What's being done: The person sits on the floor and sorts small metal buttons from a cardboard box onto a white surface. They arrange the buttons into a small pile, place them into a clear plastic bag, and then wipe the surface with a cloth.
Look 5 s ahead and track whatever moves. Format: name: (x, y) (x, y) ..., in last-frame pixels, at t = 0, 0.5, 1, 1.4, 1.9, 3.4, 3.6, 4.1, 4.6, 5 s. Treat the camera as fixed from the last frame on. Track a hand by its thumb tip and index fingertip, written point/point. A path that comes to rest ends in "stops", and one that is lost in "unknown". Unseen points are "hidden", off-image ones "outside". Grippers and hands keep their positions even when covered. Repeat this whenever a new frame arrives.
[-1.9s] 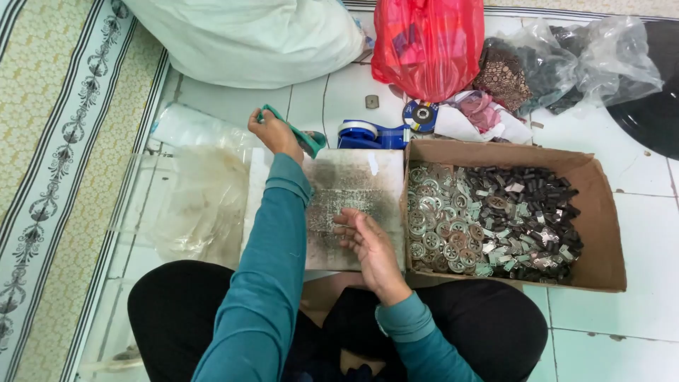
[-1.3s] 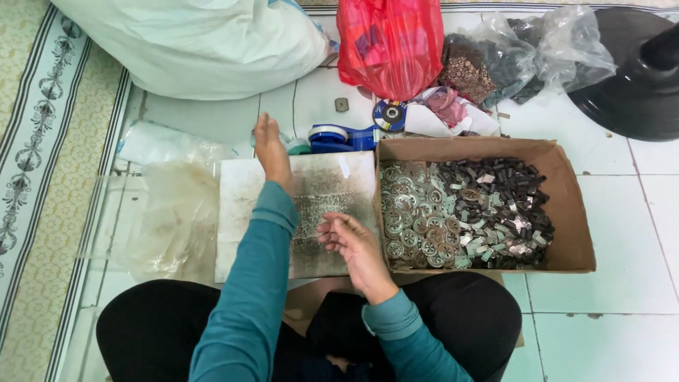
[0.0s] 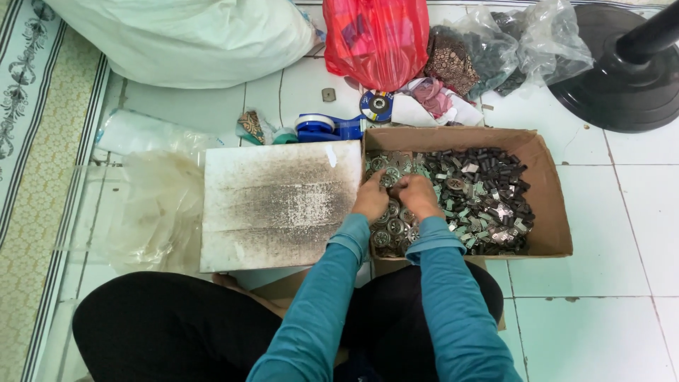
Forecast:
round metal button: hidden (392, 188) (346, 192) (309, 190) (319, 181) (312, 187) stops
left hand: (381, 189)/(384, 171) (386, 189)/(390, 179) (348, 195)/(345, 182) (311, 197)/(310, 184) (318, 183)/(319, 175) (393, 186)/(392, 174) (390, 183)/(393, 173) (387, 185)/(391, 174) (393, 187)/(393, 178) (394, 184)/(395, 177)
right hand: (393, 190)/(393, 189) (400, 186)/(399, 180) (347, 193)/(346, 183) (319, 195)/(319, 187) (328, 186)/(328, 178) (403, 183)/(399, 177) (390, 190)/(395, 177) (399, 185)/(400, 178) (402, 181)/(403, 178) (397, 182)/(402, 179)

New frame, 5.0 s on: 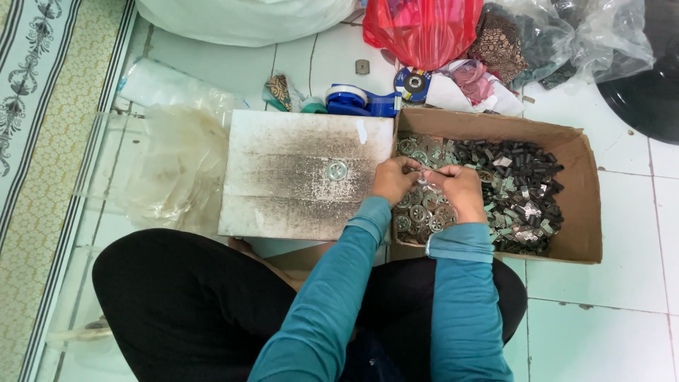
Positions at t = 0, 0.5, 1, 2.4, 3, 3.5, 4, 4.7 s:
round metal button: (422, 173) (397, 169) (352, 167) stops
round metal button: hidden hidden hidden (418, 170) (345, 182) stops
left hand: (420, 176)/(421, 169) (395, 173)/(393, 169) (333, 192)/(332, 175) (412, 180)/(424, 162) (339, 190)/(341, 175) (420, 186)/(430, 177) (414, 189)/(415, 191) (414, 185)/(422, 174)
right hand: (424, 174)/(429, 172) (399, 171)/(400, 161) (349, 170)/(349, 161) (421, 175)/(421, 172) (349, 180)/(346, 171) (430, 171)/(435, 165) (426, 186)/(425, 183) (431, 190)/(427, 185)

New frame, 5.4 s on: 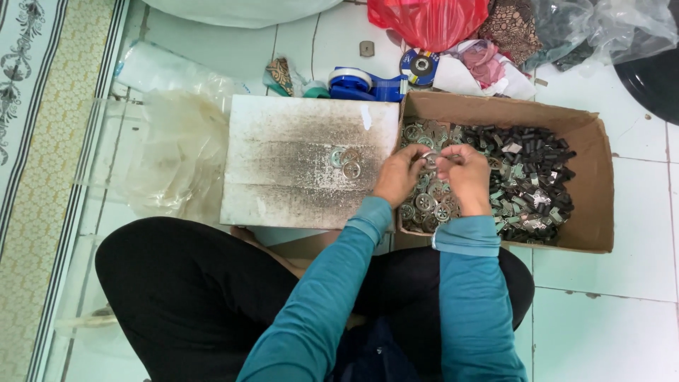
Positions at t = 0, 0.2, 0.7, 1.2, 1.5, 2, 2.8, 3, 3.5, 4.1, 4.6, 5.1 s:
round metal button: (430, 156) (406, 153) (332, 173) (337, 171) stops
round metal button: hidden hidden hidden hidden hidden (430, 163) (347, 155) stops
round metal button: hidden hidden hidden hidden hidden hidden hidden hidden hidden hidden (426, 148) (347, 178)
left hand: (425, 162)/(430, 153) (401, 162)/(403, 152) (330, 180)/(325, 171) (366, 168)/(368, 156) (421, 178)/(426, 171) (415, 173)/(420, 155) (344, 159)/(344, 150) (344, 151)/(341, 142) (422, 155)/(431, 146) (416, 159)/(413, 151) (422, 149)/(424, 145) (352, 181)/(347, 169)
right hand: (440, 162)/(442, 155) (411, 155)/(413, 148) (338, 170)/(339, 163) (390, 153)/(390, 144) (435, 159)/(438, 153) (425, 169)/(426, 166) (349, 156)/(352, 149) (351, 154)/(355, 145) (432, 151)/(435, 142) (429, 163)/(425, 152) (431, 151)/(430, 142) (356, 178)/(352, 168)

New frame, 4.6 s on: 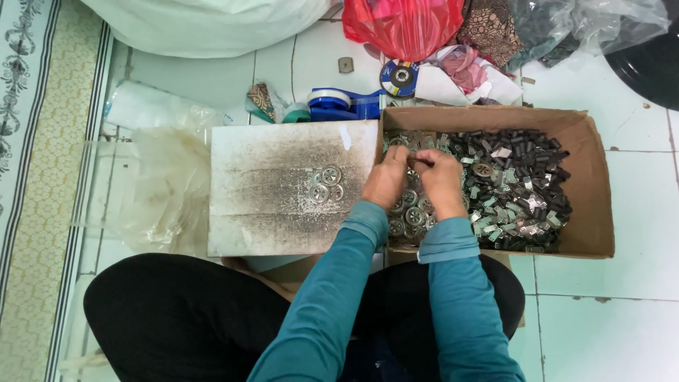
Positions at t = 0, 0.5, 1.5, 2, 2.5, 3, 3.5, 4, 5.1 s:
round metal button: (412, 159) (330, 200) stops
left hand: (404, 164)/(405, 160) (328, 206)/(322, 194) (310, 203)/(312, 192) (302, 206)/(308, 193) (345, 187)/(352, 177) (408, 186)/(411, 192) (402, 181)/(406, 188) (396, 183)/(397, 175) (354, 200)/(352, 194)
right hand: (412, 165)/(411, 156) (333, 202)/(327, 193) (320, 216)/(319, 190) (323, 208)/(327, 184) (379, 175)/(385, 162) (422, 191)/(421, 185) (425, 185)/(420, 185) (401, 181)/(400, 171) (373, 183)/(378, 177)

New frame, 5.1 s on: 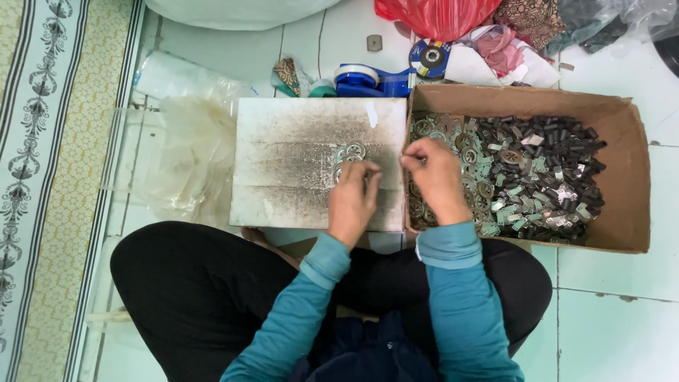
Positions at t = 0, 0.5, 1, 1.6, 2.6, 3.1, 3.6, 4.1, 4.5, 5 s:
round metal button: hidden hidden hidden (440, 162) (439, 164) (438, 162) (345, 173) (345, 184) stops
left hand: (379, 178)/(378, 171) (429, 177)/(428, 178) (430, 174)/(429, 175) (437, 168)/(439, 161) (430, 168)/(434, 161) (429, 165)/(431, 158) (344, 178)/(336, 179) (409, 159)/(415, 153) (430, 164)/(430, 162) (428, 158)/(426, 160)
right hand: (399, 163)/(404, 157) (443, 178)/(441, 173) (447, 178)/(443, 175) (439, 170)/(449, 162) (444, 168)/(443, 163) (446, 161)/(444, 154) (352, 172)/(349, 165) (435, 150)/(438, 141) (443, 161)/(442, 159) (437, 159)/(435, 156)

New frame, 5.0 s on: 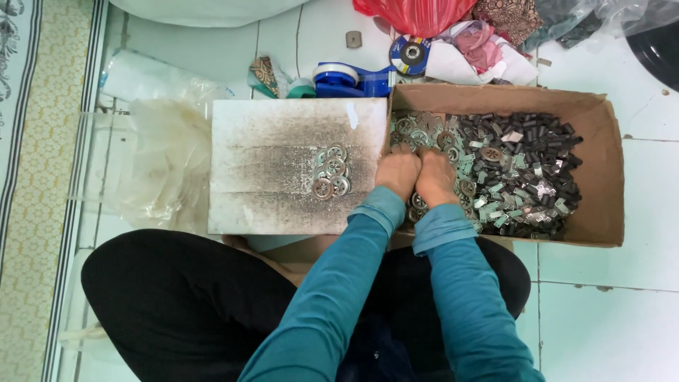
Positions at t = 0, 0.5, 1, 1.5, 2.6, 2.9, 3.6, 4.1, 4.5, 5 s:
round metal button: hidden (410, 155) (325, 175) hidden hidden hidden hidden hidden hidden hidden
small clear plastic bag: hidden hidden hidden hidden (130, 177) (122, 191) (247, 208) (243, 209) (241, 214) (250, 216)
left hand: (407, 159)/(406, 160) (408, 156)/(412, 151) (324, 184)/(325, 174) (242, 180)/(243, 170) (159, 186)/(164, 193) (95, 196)/(111, 184) (103, 174)/(99, 132) (300, 242)/(274, 199) (289, 253)/(279, 208) (264, 241)/(277, 242)
right hand: (417, 160)/(415, 156) (412, 161)/(415, 154) (335, 179)/(335, 167) (261, 185)/(257, 181) (154, 192)/(154, 158) (160, 199)/(165, 193) (368, 189)/(368, 192) (295, 208)/(306, 215) (280, 236)/(294, 239) (300, 203)/(308, 207)

